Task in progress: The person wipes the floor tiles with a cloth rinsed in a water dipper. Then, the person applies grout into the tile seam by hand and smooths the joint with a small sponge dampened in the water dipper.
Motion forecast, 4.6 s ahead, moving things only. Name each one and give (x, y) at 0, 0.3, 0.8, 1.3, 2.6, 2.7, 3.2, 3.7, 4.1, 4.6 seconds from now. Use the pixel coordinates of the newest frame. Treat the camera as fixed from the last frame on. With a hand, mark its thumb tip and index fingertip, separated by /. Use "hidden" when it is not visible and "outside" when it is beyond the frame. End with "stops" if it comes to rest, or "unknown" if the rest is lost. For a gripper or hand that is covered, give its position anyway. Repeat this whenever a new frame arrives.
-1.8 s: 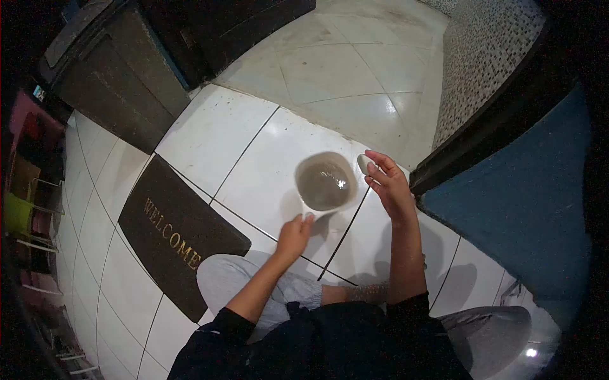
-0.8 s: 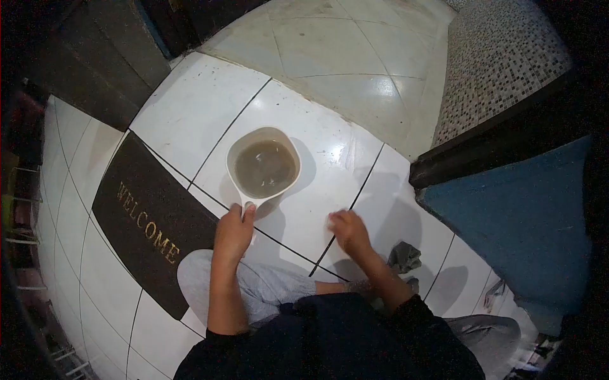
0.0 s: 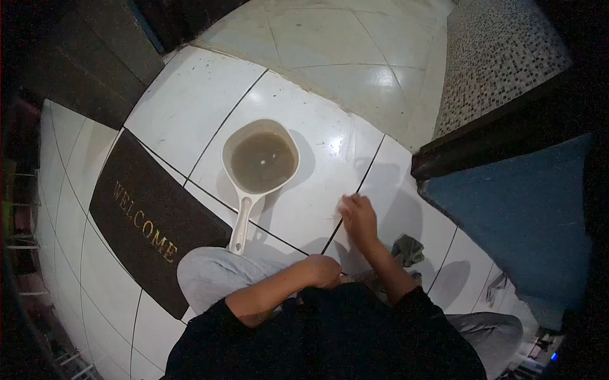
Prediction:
small white sponge: (342, 204) (342, 202) (326, 222) (323, 188) (344, 198) (344, 200) (341, 215) (344, 214) (340, 222) (350, 203)
left hand: (346, 282)/(325, 281) (346, 284)/(328, 284) (346, 289)/(336, 284) (335, 289)/(342, 283) (336, 297)/(337, 287) (337, 296)/(335, 286) (346, 297)/(341, 287) (336, 294)/(333, 285) (344, 291)/(337, 284) (340, 284)/(328, 279)
right hand: (341, 212)/(342, 200) (344, 207)/(345, 197) (331, 224)/(330, 211) (323, 193)/(325, 183) (346, 205)/(346, 195) (346, 206)/(345, 195) (345, 221)/(345, 211) (346, 221)/(346, 211) (343, 227)/(343, 217) (350, 212)/(352, 203)

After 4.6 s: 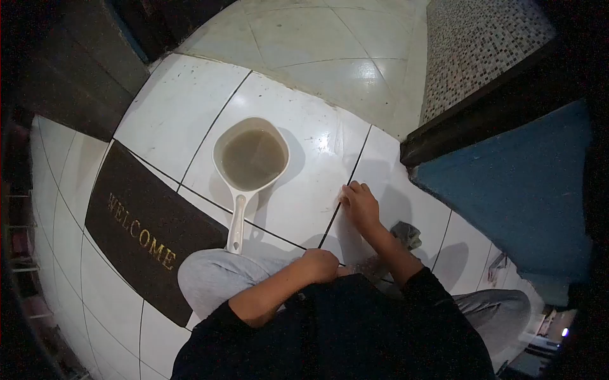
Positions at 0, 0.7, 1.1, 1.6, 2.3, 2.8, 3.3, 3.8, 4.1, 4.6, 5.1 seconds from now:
small white sponge: (343, 194) (341, 198) (333, 211) (342, 194) (341, 195) (334, 207) (338, 198) (340, 194) (335, 194) (341, 201) (338, 208)
right hand: (343, 204)/(344, 194) (341, 205)/(343, 199) (332, 220)/(332, 212) (343, 200)/(344, 194) (342, 202)/(343, 194) (338, 214)/(338, 205) (339, 203)/(341, 195) (335, 205)/(346, 184) (332, 203)/(341, 189) (341, 212)/(342, 202) (340, 217)/(341, 210)

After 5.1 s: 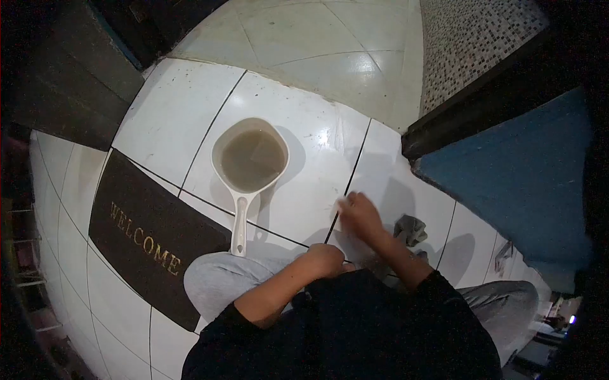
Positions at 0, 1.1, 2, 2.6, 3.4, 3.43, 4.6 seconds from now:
small white sponge: (342, 204) (331, 215) (344, 190) (338, 211) (347, 199) (346, 201) (324, 215)
right hand: (344, 214)/(344, 207) (333, 222)/(332, 213) (345, 202)/(345, 189) (341, 221)/(337, 214) (348, 213)/(346, 203) (346, 217)/(343, 207) (322, 222)/(325, 213)

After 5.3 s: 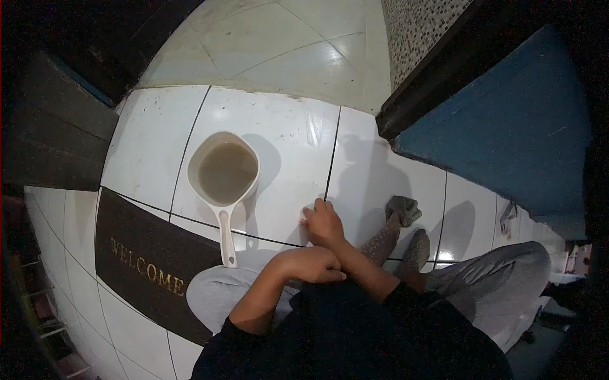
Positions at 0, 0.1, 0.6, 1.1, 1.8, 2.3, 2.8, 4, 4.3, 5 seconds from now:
small white sponge: (307, 214) (323, 205) (310, 209) (316, 207) (315, 207) (318, 205) (307, 208) (318, 197) (321, 206) (323, 201)
left hand: (343, 278)/(325, 278) (336, 280)/(320, 278) (343, 279)/(325, 277) (335, 292)/(331, 280) (340, 280)/(341, 268) (336, 283)/(334, 272) (338, 297)/(322, 288) (338, 290)/(320, 284) (341, 288)/(322, 283) (343, 286)/(327, 281)
right hand: (308, 220)/(309, 210) (317, 215)/(320, 206) (307, 218)/(309, 209) (314, 218)/(317, 209) (314, 217)/(319, 210) (315, 215)/(322, 209) (300, 220)/(308, 212) (315, 205)/(321, 198) (325, 218)/(324, 212) (329, 211)/(327, 207)

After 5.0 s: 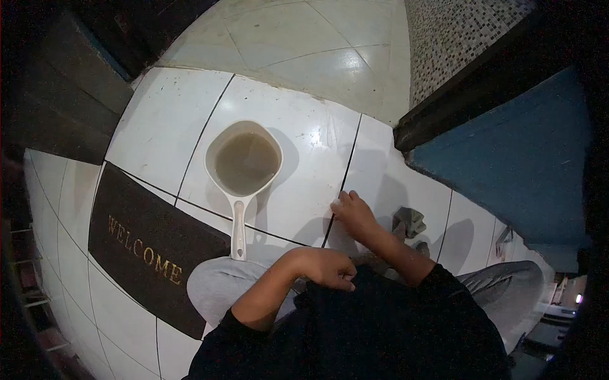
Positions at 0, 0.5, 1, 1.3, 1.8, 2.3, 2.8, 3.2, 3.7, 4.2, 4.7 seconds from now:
small white sponge: (336, 204) (340, 198) (318, 216) (328, 209) (328, 211) (334, 207) (316, 209) (315, 209) (323, 208) (338, 199) (329, 208)
right hand: (340, 215)/(339, 210) (342, 210)/(340, 203) (320, 227)/(320, 217) (332, 216)/(331, 208) (328, 221)/(330, 212) (333, 215)/(335, 208) (315, 218)/(318, 212) (314, 218)/(319, 211) (319, 218)/(324, 212) (335, 210)/(339, 203) (329, 217)/(330, 210)

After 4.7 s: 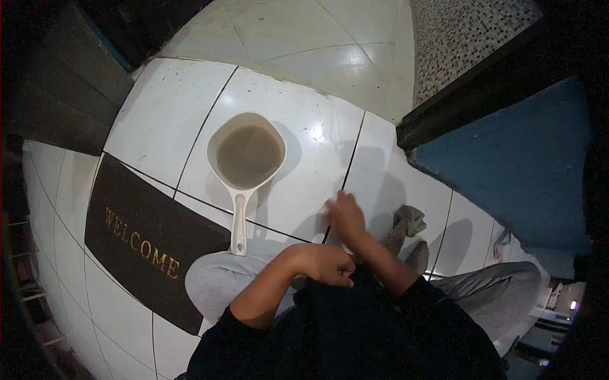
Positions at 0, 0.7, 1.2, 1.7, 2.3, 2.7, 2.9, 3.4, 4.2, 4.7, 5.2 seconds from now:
small white sponge: (330, 204) (336, 184) (336, 179) (331, 178) (322, 181) (307, 197) (309, 214) (337, 186) (329, 182) (351, 173) (329, 197)
left hand: (352, 286)/(335, 279) (349, 284)/(334, 278) (352, 278)/(335, 273) (321, 255)/(311, 254) (287, 219)/(277, 223) (288, 220)/(277, 223) (291, 219)/(279, 222) (299, 226)/(286, 230) (303, 223)/(290, 225) (303, 219)/(291, 221) (303, 217)/(292, 219)
right hand: (330, 213)/(332, 206) (331, 200)/(332, 193) (339, 186)/(338, 176) (333, 184)/(335, 179) (323, 187)/(325, 179) (310, 205)/(310, 197) (311, 222)/(310, 213) (339, 193)/(339, 184) (331, 190)/(330, 178) (365, 173)/(355, 165) (326, 203)/(325, 193)

